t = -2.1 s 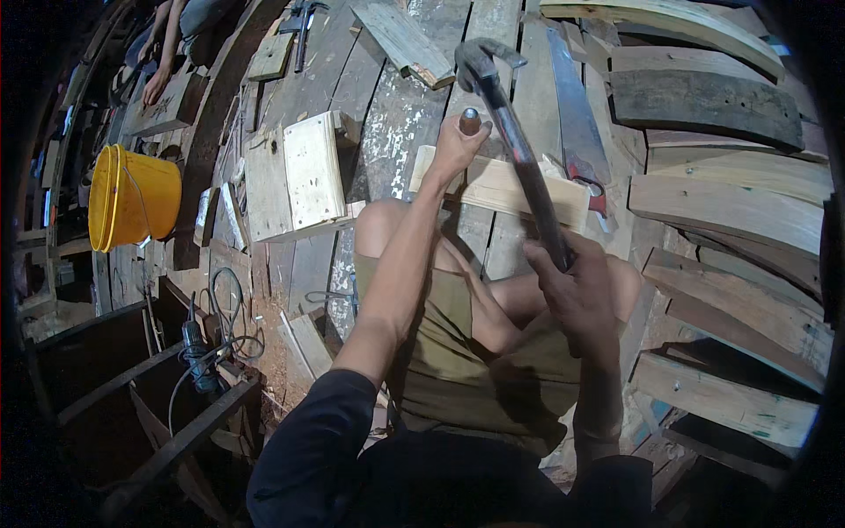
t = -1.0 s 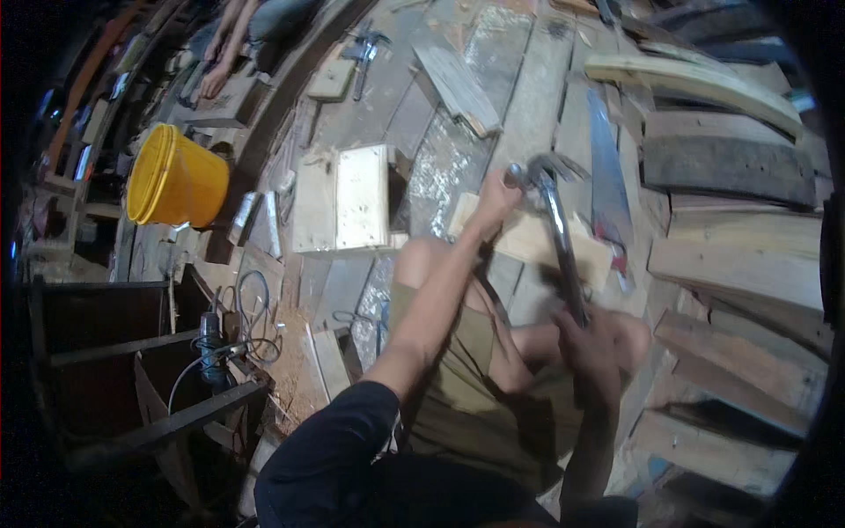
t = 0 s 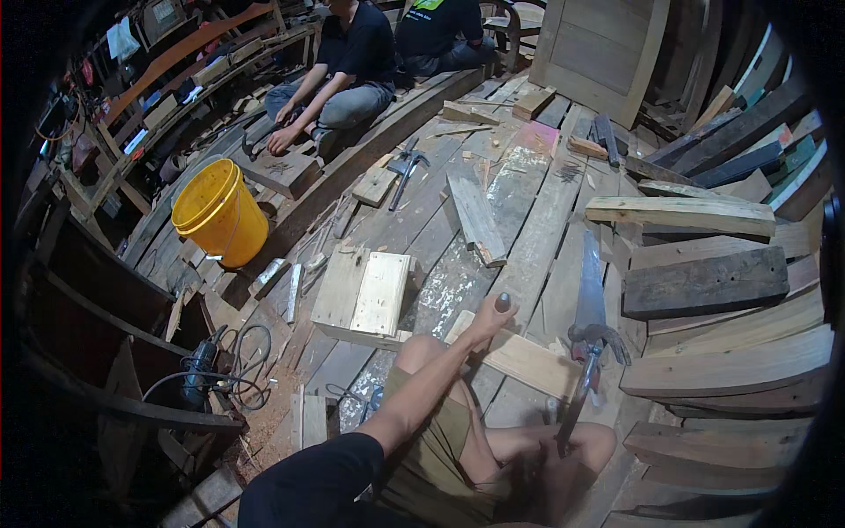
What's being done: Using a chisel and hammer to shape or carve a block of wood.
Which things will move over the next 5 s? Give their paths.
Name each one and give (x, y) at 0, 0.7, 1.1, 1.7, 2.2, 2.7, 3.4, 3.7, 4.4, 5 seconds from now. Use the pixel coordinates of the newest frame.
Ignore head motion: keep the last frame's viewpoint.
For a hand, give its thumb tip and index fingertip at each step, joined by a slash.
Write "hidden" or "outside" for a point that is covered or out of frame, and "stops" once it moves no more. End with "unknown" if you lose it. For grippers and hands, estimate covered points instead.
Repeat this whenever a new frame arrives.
claw hammer with worn metal shaft: (580, 393) (556, 426) (553, 430) stops

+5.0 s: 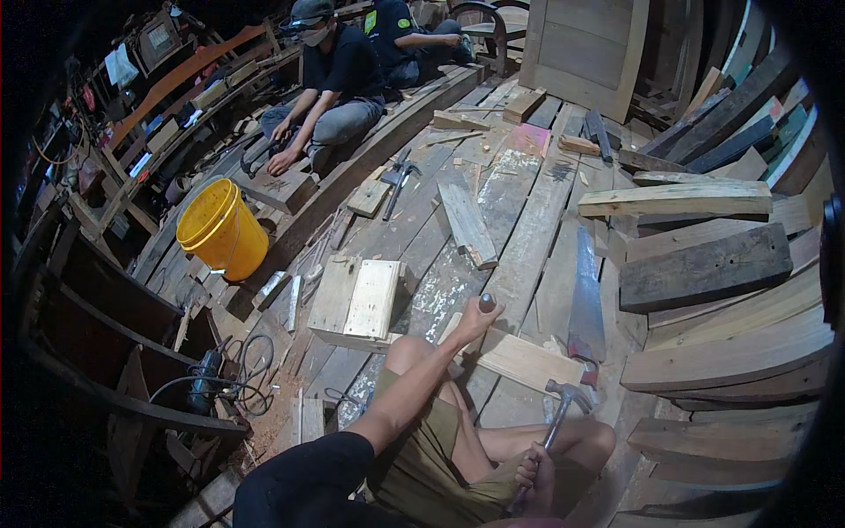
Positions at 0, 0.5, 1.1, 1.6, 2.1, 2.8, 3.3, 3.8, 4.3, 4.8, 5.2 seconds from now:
wooden-handled chisel: (485, 310) (485, 311) (486, 309) (484, 309) (483, 308) (482, 310) (482, 311) (483, 312) (483, 301) (459, 284) (472, 293)
left hand: (505, 303)/(493, 316) (505, 303)/(493, 316) (507, 303)/(496, 315) (504, 303)/(494, 315) (504, 302)/(493, 314) (502, 304)/(490, 315) (501, 305)/(492, 315) (502, 307)/(491, 318) (504, 298)/(492, 309) (481, 275)/(473, 284) (491, 286)/(484, 296)

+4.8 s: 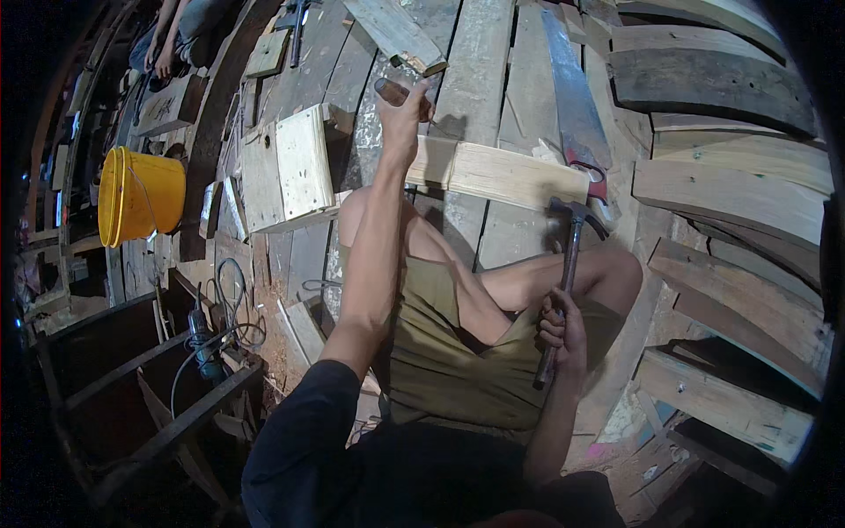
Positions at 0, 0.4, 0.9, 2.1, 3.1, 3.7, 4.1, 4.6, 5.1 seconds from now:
claw hammer with worn metal shaft: (568, 277) (569, 275) (570, 278) (565, 151) (523, 174) (508, 182) (507, 187) (492, 164) (508, 161)
wooden-handled chisel: (400, 103) (423, 108) (447, 111) (449, 119) (471, 123) (454, 120) stops
left hand: (427, 84)/(420, 98) (445, 93)/(441, 109) (470, 100)/(459, 119) (471, 110)/(460, 126) (488, 122)/(487, 117) (475, 114)/(473, 119) (472, 124)/(471, 121) (473, 116)/(464, 128) (477, 113)/(464, 126)
right hand: (557, 288)/(552, 305) (559, 287)/(554, 305) (565, 287)/(560, 306) (544, 244)/(541, 245) (512, 239)/(514, 246) (497, 236)/(509, 253) (499, 239)/(508, 255) (490, 227)/(500, 244) (496, 229)/(504, 243)

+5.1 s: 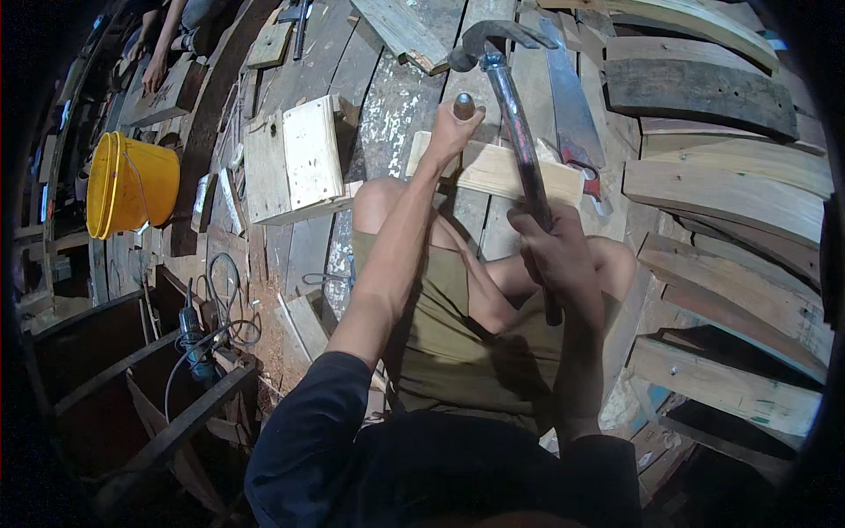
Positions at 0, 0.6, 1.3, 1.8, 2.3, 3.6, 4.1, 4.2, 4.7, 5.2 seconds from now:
claw hammer with worn metal shaft: (526, 156) (526, 154) (513, 155) (512, 173) (537, 205) (536, 185) (539, 184) (541, 184) (547, 186) (541, 175)
wooden-handled chisel: (462, 116) (458, 116) (460, 110) (456, 123) (456, 120) (411, 105) (392, 111) (394, 108) (405, 107) (382, 80)
left hand: (483, 113)/(471, 124) (481, 112)/(468, 125) (480, 105)/(471, 117) (480, 119)/(473, 123) (476, 113)/(466, 124) (434, 87)/(430, 101) (404, 91)/(406, 105) (408, 90)/(411, 103) (422, 94)/(424, 109) (401, 66)/(399, 86)
right hand: (515, 217)/(520, 231) (514, 209)/(519, 227) (511, 205)/(516, 220) (497, 222)/(508, 232) (520, 234)/(524, 244) (529, 207)/(536, 213) (537, 210)/(541, 218) (539, 213)/(540, 220) (542, 212)/(553, 214) (536, 189)/(543, 200)

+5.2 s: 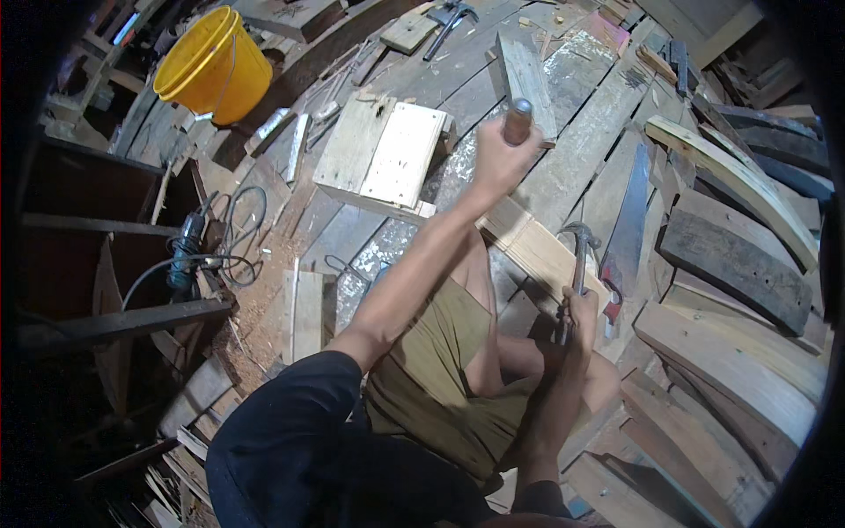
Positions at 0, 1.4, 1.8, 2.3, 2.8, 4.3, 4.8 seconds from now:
claw hammer with worn metal shaft: (578, 277) (540, 246) (540, 247) (537, 245) (542, 256) (660, 304) (660, 330)
wooden-handled chisel: (515, 132) (309, 172) (311, 167) (312, 168) (329, 156) (448, 169) (477, 166)
pale notched wood block: (539, 253) (541, 258) (543, 257) (542, 256) (548, 273) (634, 310) (635, 335)
small low wooden stool: (383, 156) (383, 156) (383, 156) (383, 156) (398, 145) (509, 179) (528, 182)
left hand: (538, 131)/(525, 145) (332, 172)/(310, 161) (334, 165)/(311, 149) (337, 171)/(315, 152) (350, 159)/(348, 155) (462, 178)/(454, 182) (474, 192)/(474, 189)
right hand: (568, 287)/(569, 298) (530, 287)/(558, 255) (531, 279)/(554, 251) (532, 282)/(545, 234) (536, 303)/(550, 250) (625, 332)/(646, 300) (636, 345)/(644, 320)

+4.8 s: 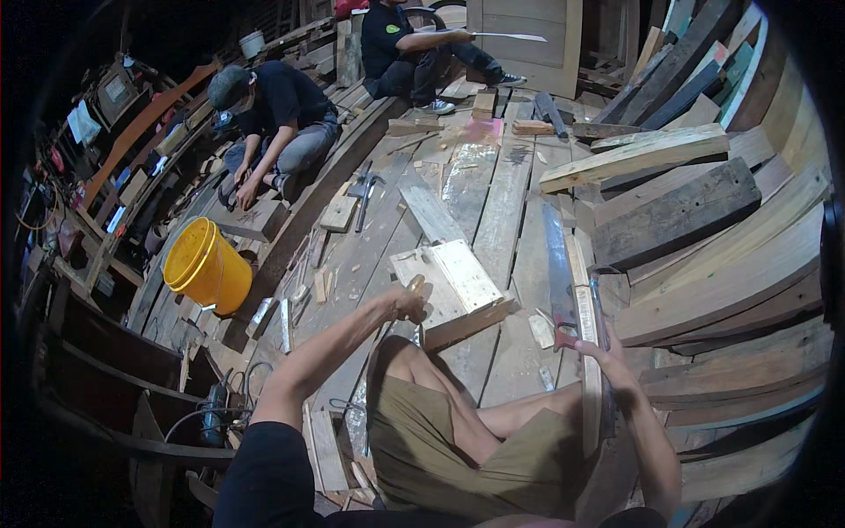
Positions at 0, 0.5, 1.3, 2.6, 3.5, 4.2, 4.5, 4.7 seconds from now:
claw hammer with worn metal shaft: (601, 323) (614, 330) (628, 337) (527, 314) (543, 304) stops
wooden-handled chisel: (416, 298) (401, 308) (500, 394) (389, 415) (395, 430) (429, 397) (435, 395) (436, 394)
pale notched wood block: (588, 343) (601, 344) (610, 343) (510, 323) (519, 330) stops
small low wooden stool: (453, 290) (443, 296) (489, 338) stops
left hand: (423, 318)/(422, 316) (417, 299)/(415, 315) (508, 368)/(512, 369) (395, 386)/(397, 382) (412, 405)/(407, 400) (438, 367)/(440, 365) (447, 370)/(447, 371) (448, 371)/(449, 367)
right hand: (581, 348)/(587, 327) (599, 351)/(604, 322) (600, 360)/(609, 329) (520, 356)/(535, 304) (575, 338)/(580, 333) (605, 345)/(617, 333) (601, 350)/(611, 337) (602, 348)/(610, 336)

